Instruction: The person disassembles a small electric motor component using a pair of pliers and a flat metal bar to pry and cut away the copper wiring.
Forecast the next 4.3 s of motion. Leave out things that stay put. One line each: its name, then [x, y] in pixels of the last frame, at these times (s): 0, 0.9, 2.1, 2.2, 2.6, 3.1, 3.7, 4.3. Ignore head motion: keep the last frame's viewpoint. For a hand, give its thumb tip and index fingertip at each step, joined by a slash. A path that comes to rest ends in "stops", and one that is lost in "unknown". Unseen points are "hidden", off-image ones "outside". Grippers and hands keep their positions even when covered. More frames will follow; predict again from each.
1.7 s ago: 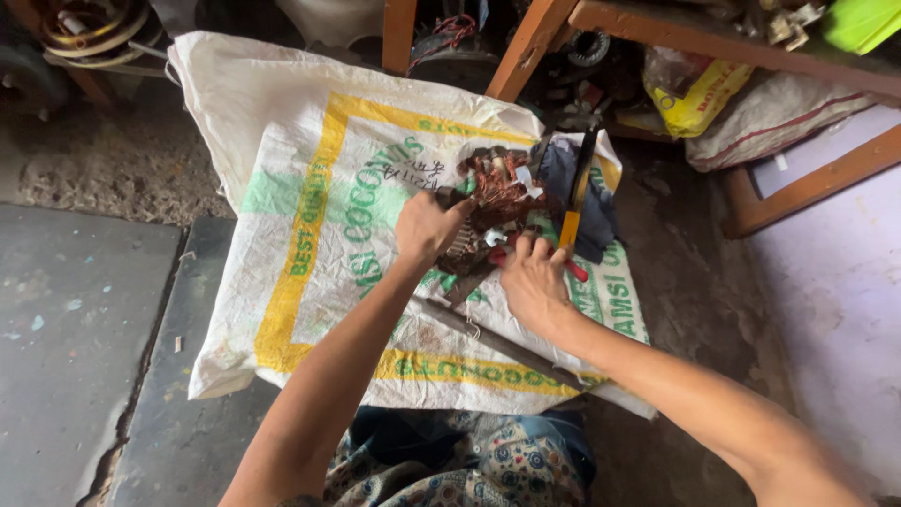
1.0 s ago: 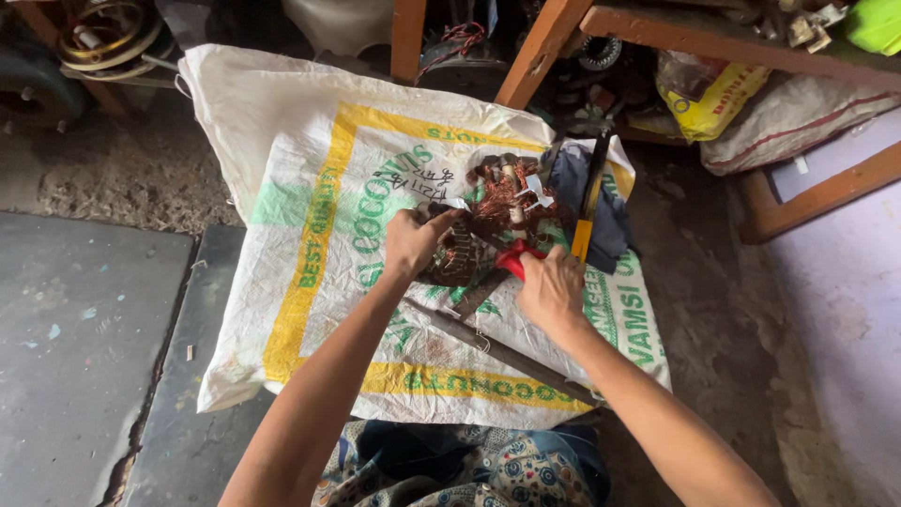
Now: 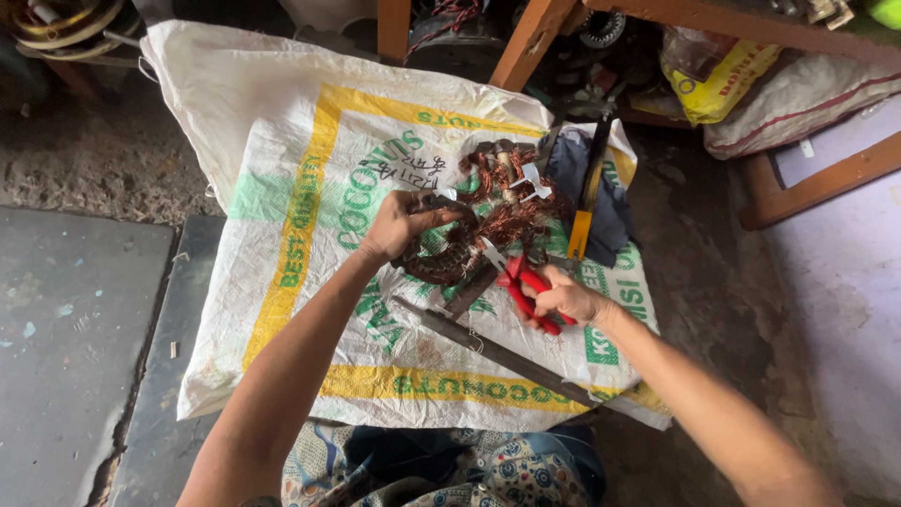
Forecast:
red-handled cutting pliers: [518, 284] [522, 268] [498, 252] [496, 259] [495, 292] [530, 310] [547, 257] [531, 277]
round motor stator with copper windings: [439, 242] [446, 241] [463, 242] [463, 246] [457, 243] [464, 244] [467, 250] [470, 249]
left hand: [447, 219]/[444, 216] [459, 206]/[437, 236] [470, 197]/[437, 226] [469, 193]/[435, 224] [463, 182]/[438, 228] [452, 168]/[441, 216] [461, 183]/[451, 224] [460, 187]/[452, 219]
right hand: [541, 310]/[525, 306] [540, 309]/[542, 279] [505, 290]/[515, 289] [510, 287]/[504, 282] [489, 302]/[483, 305] [525, 329]/[516, 322] [545, 260]/[523, 254] [551, 313]/[547, 301]

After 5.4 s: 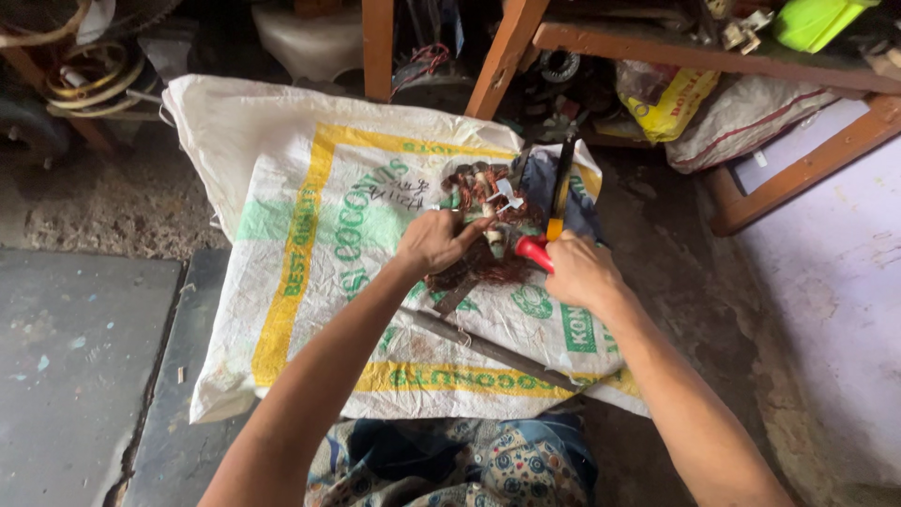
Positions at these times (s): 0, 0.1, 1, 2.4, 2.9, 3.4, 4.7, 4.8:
red-handled cutting pliers: [534, 249] [536, 246] [522, 257] [525, 271] [522, 247] [507, 261] [530, 294] [523, 287]
round motor stator with copper windings: [460, 258] [460, 265] [473, 289] [478, 289] [476, 286] [473, 293] [480, 260] [478, 258]
left hand: [487, 221]/[455, 245] [495, 244]/[461, 258] [494, 320]/[481, 299] [497, 311]/[483, 306] [500, 317]/[486, 308] [501, 315]/[486, 306] [509, 237]/[471, 240] [507, 235]/[470, 241]
right hand: [566, 283]/[562, 268] [559, 275]/[557, 260] [558, 278]/[535, 243] [566, 278]/[552, 273] [550, 253]/[548, 229] [545, 273]/[549, 250] [583, 322]/[570, 319] [566, 316]/[559, 308]

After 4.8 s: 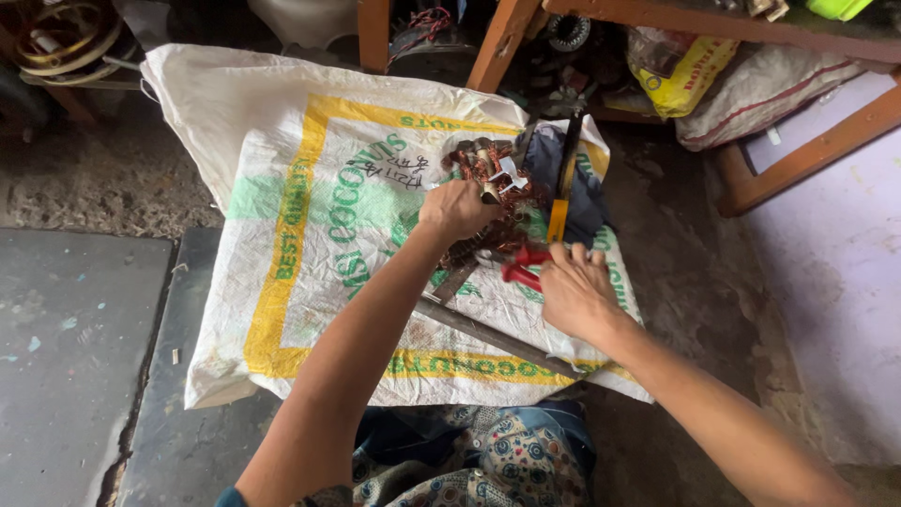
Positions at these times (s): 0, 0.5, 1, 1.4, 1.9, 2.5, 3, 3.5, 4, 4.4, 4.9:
red-handled cutting pliers: [522, 266] [531, 253] [519, 265] [527, 264] [512, 226] [515, 266] [501, 249] [505, 232] [505, 224] [526, 281] [529, 257]
round motor stator with copper windings: [474, 235] [470, 231] [465, 240] [462, 235] [461, 234] [465, 236] [453, 237] [458, 235] [452, 236] [428, 228] [444, 233]
left hand: [505, 210]/[466, 217] [496, 198]/[457, 205] [488, 198]/[445, 217] [480, 196]/[442, 215] [478, 200]/[443, 212] [474, 196]/[441, 212] [466, 190]/[432, 206] [472, 189]/[440, 207] [472, 193]/[442, 210] [423, 180]/[401, 209] [455, 180]/[428, 217]
right hand: [568, 298]/[560, 289] [553, 272]/[565, 272] [540, 291]/[541, 286] [553, 296]/[552, 291] [541, 243]/[540, 237] [549, 292]/[542, 286] [541, 270]/[538, 262] [544, 263]/[543, 255] [539, 236]/[536, 234] [529, 299]/[528, 297] [565, 284]/[568, 287]

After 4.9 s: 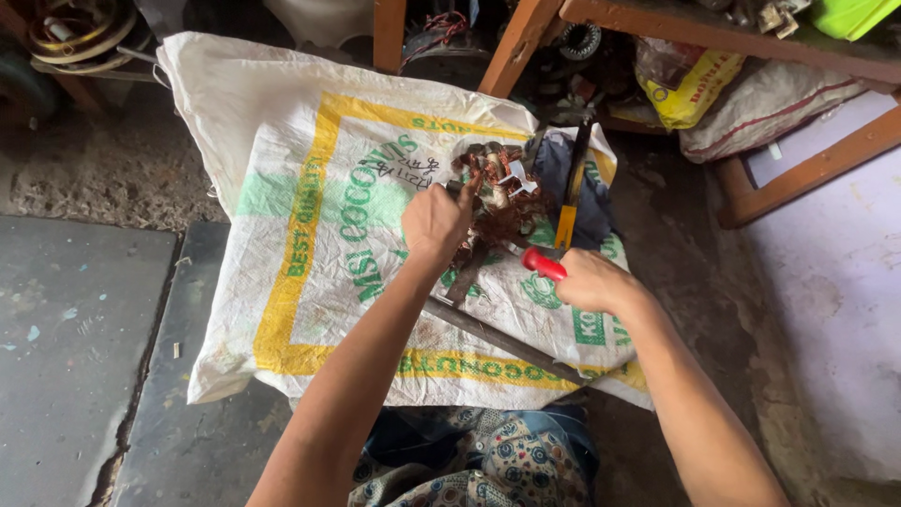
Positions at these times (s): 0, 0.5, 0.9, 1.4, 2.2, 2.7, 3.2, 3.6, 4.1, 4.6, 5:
red-handled cutting pliers: [542, 263] [520, 221] [504, 233] [506, 237] [512, 236] [512, 236] [515, 259] [522, 250] [516, 251] [510, 248] [506, 251]
round motor stator with copper windings: [460, 237] [466, 239] [465, 238] [468, 237] [474, 236] [479, 232] [475, 238] [480, 233] [473, 235] stops
left hand: [473, 185]/[445, 220] [483, 189]/[449, 219] [486, 185]/[450, 217] [483, 182]/[454, 203] [490, 183]/[462, 205] [490, 183]/[463, 208] [502, 186]/[467, 212] [501, 190]/[467, 203] [502, 190]/[467, 211] stops
right hand: [577, 292]/[580, 295] [545, 239]/[551, 221] [526, 258]/[532, 245] [518, 254]/[524, 232] [539, 253]/[530, 229] [537, 252]/[546, 243] [563, 275]/[534, 257] [551, 272]/[541, 252] [548, 269]/[545, 253] [538, 284]/[546, 251] [536, 266]/[551, 250]

